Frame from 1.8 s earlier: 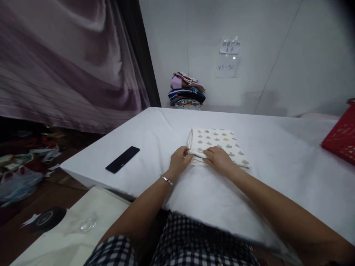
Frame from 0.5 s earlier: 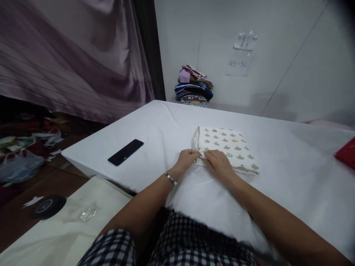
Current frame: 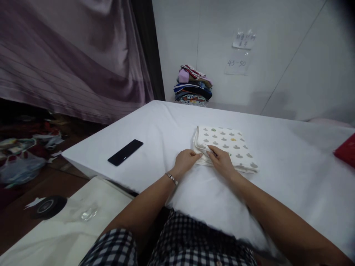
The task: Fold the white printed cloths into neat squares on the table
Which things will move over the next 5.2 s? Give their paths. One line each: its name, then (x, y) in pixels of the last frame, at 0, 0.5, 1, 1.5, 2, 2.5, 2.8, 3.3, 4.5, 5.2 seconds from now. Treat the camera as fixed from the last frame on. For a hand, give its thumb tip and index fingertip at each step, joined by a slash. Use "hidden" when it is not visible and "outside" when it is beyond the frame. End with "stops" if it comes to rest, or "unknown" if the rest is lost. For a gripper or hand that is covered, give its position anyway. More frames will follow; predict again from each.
left hand: (202, 154)/(197, 160) (201, 153)/(196, 158) (198, 153)/(200, 153) (200, 155)/(197, 159) (202, 154)/(197, 159) stops
right hand: (209, 152)/(206, 148) (208, 154)/(205, 148) (207, 154)/(205, 148) (208, 153)/(206, 147) (206, 156)/(204, 150) (207, 154)/(205, 152) (207, 155)/(207, 154) (204, 156)/(206, 157) (210, 161)/(205, 154) (256, 168)/(249, 160)

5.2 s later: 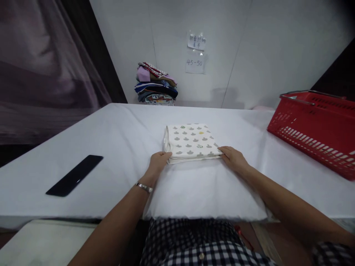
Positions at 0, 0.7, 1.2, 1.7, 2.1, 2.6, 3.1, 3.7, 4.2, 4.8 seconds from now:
left hand: (172, 154)/(167, 160) (171, 157)/(167, 162) (171, 151)/(167, 162) (173, 163)/(173, 159) (170, 165)/(173, 162) (172, 156)/(168, 164) (174, 155)/(171, 159) (172, 158)/(168, 162) (172, 157)/(165, 163) (170, 151)/(165, 161)
right hand: (222, 154)/(216, 149) (201, 161)/(197, 148) (177, 160)/(174, 149) (182, 155)/(177, 149) (181, 155)/(176, 151) (181, 152)/(178, 149) (182, 151)/(179, 146) (178, 158)/(174, 154) (176, 160)/(174, 156) (175, 161)/(173, 156)

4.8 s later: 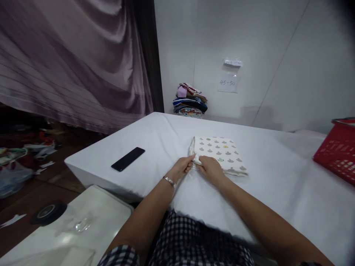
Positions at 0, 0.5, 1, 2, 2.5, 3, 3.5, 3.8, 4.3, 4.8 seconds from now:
right hand: (199, 165)/(198, 161) (198, 166)/(193, 159) (220, 159)/(220, 153) (215, 150)/(216, 143) (215, 147)/(217, 141) (219, 144)/(220, 140) (237, 155)/(242, 152) (235, 153)/(241, 147) (248, 158)/(247, 154) (244, 168)/(239, 158)

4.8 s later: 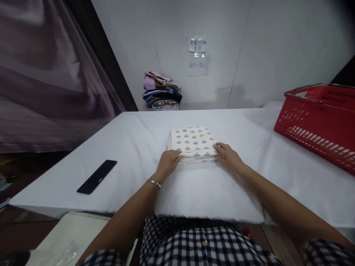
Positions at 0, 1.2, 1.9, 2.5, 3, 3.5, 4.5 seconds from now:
left hand: (181, 157)/(183, 154) (208, 156)/(208, 156) (212, 154)/(214, 154) (213, 149)/(215, 150) (212, 147)/(214, 149) (214, 152)/(214, 151) (217, 157)/(219, 157)
right hand: (218, 156)/(213, 147) (217, 151)/(212, 147) (221, 154)/(216, 146) (217, 153)/(216, 143) (219, 154)/(215, 144) (219, 153)/(216, 143) (218, 146)/(213, 143)

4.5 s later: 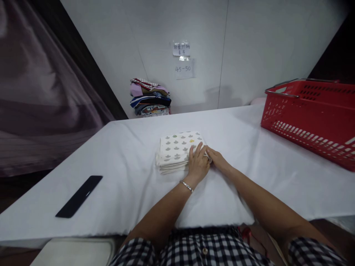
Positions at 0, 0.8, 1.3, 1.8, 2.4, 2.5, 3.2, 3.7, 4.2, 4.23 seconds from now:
left hand: (207, 160)/(209, 160) (208, 165)/(209, 164) (208, 168)/(209, 168) (209, 168)/(208, 169) (211, 171)/(209, 170) (211, 172)/(210, 169) (207, 172)/(208, 164) (164, 160)/(161, 161) (158, 160)/(157, 162) (157, 161)/(157, 163)
right hand: (206, 150)/(202, 146) (204, 146)/(207, 141) (200, 142)/(204, 136) (193, 140)/(198, 132) (173, 156)/(169, 147) (170, 160)/(166, 151) (164, 164)/(161, 152) (200, 158)/(199, 151) stops

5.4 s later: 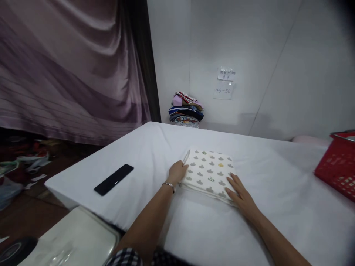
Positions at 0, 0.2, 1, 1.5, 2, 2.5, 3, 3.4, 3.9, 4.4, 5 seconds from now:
left hand: (187, 165)/(184, 168) (193, 164)/(190, 159) (196, 169)/(192, 161) (187, 165)/(186, 163) (186, 164)/(186, 169) (185, 163)/(186, 168) (188, 164)/(185, 170) (188, 162)/(185, 162) (197, 185)/(199, 182) (197, 188)/(199, 182) (197, 182)/(200, 180)
right hand: (227, 190)/(226, 178) (227, 189)/(226, 177) (208, 160)/(212, 152) (198, 155)/(199, 150) (192, 152)/(193, 152) (191, 158)/(193, 151) (196, 171)/(196, 164) (215, 194)/(211, 184) (217, 190)/(212, 184) (216, 192)/(211, 184) (217, 188)/(212, 183)

